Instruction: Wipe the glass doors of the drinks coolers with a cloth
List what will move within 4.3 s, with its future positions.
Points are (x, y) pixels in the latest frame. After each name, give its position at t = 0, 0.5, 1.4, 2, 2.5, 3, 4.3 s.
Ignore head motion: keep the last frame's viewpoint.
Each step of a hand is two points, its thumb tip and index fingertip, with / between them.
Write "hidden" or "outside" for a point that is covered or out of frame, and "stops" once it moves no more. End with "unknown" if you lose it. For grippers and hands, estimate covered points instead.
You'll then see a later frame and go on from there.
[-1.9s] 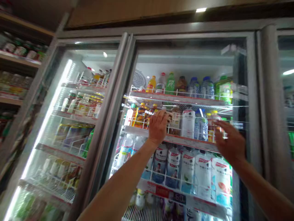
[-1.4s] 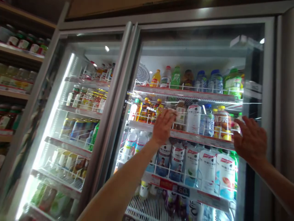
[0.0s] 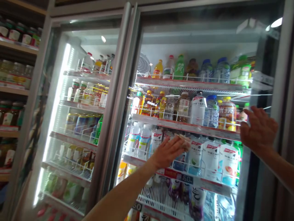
small beige cleaning cloth: (184, 141) (176, 139) (166, 151) (160, 159) (167, 150) (190, 164) (200, 140)
right hand: (241, 122)/(244, 109) (241, 122)/(245, 109) (238, 125)/(246, 113) (238, 126)/(246, 113) (239, 125)/(245, 114) (236, 132)/(242, 120) (235, 134)/(234, 122)

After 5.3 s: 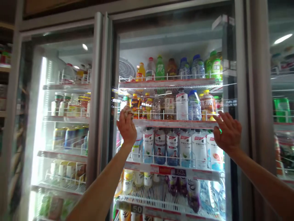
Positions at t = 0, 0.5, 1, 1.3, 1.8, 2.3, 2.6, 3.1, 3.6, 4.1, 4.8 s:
small beige cleaning cloth: (128, 113) (121, 119) (119, 139) (155, 153) (147, 160) (159, 161) (135, 143) (138, 137) (143, 142) (149, 136) (164, 126)
left hand: (132, 120)/(133, 113) (125, 126)/(126, 119) (126, 148)/(128, 140) (150, 163)/(156, 157) (140, 168)/(145, 163) (152, 170)/(157, 167) (138, 153)/(141, 147) (138, 147)/(141, 139) (143, 152)/(146, 145) (150, 147)/(153, 139) (162, 141)/(160, 127)
right hand: (214, 127)/(213, 115) (214, 128)/(213, 115) (215, 126)/(214, 116) (215, 127)/(214, 116) (214, 126)/(215, 116) (208, 143)/(211, 130) (208, 147)/(207, 134) (207, 146)/(207, 134) (207, 146)/(207, 134) (207, 145)/(207, 134) (165, 143)/(164, 128)

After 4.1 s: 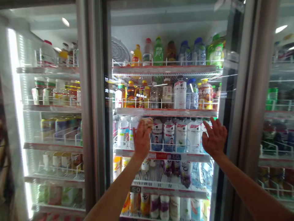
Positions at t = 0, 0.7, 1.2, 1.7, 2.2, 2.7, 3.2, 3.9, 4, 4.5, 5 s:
small beige cleaning cloth: (147, 124) (163, 113) (219, 110) (216, 136) (208, 145) (213, 143) (208, 138) (201, 125) (179, 130) (193, 124) (189, 120)
left hand: (148, 134)/(151, 127) (161, 129)/(159, 115) (144, 131)/(142, 120) (141, 132)/(140, 122) (139, 140)/(138, 130) (140, 144)/(138, 134) stops
right hand: (203, 132)/(203, 121) (165, 130)/(164, 116) (205, 115)/(210, 105) (202, 145)/(205, 135) (198, 154)/(200, 145) (203, 151)/(205, 141) (198, 146)/(198, 137) (193, 134)/(192, 126) (180, 141)/(175, 133) (190, 134)/(187, 126) (186, 129)/(183, 121)

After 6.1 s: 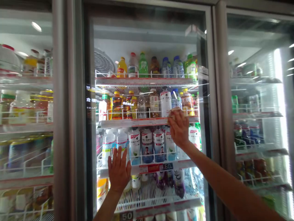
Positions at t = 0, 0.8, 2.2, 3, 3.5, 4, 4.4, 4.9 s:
small beige cleaning cloth: (175, 115) (176, 110) (142, 101) (165, 97) (189, 103) (177, 108) (168, 131) (188, 130)
right hand: (172, 124)/(169, 117) (172, 118)/(168, 112) (142, 114)/(135, 106) (163, 111)/(158, 104) (183, 116)/(179, 109) (173, 122)/(167, 114) (171, 143)/(164, 140) (187, 140)/(180, 134)

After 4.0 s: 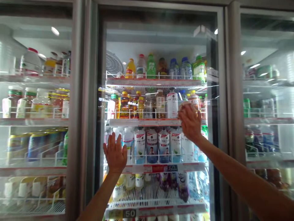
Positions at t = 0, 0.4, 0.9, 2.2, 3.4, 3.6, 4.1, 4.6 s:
small beige cleaning cloth: (185, 109) (174, 132) (195, 132) (174, 139) (156, 140) (157, 136) (168, 139) (186, 147)
right hand: (179, 123)/(174, 115) (177, 145)/(170, 141) (193, 143)/(187, 136) (175, 152)/(169, 145) (157, 155)/(151, 150) (156, 153)/(151, 146) (168, 154)/(162, 147) (186, 159)/(179, 152)

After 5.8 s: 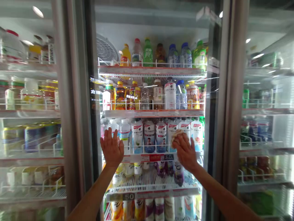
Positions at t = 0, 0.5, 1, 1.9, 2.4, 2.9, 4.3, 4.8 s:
small beige cleaning cloth: (178, 137) (157, 129) (150, 124) (145, 129) (138, 122) (161, 96) (193, 94) (178, 96)
left hand: (122, 140)/(117, 130) (122, 140)/(117, 130) (122, 140)/(117, 130) (122, 141)/(117, 132) (119, 143)/(117, 132) (118, 143)/(116, 133) (137, 121)/(134, 110) (136, 121)/(134, 110)
right hand: (179, 148)/(173, 141) (154, 142)/(149, 136) (149, 141)/(143, 135) (147, 144)/(140, 139) (142, 136)/(134, 131) (157, 111)/(152, 103) (186, 105)/(183, 96) (174, 108)/(170, 102)

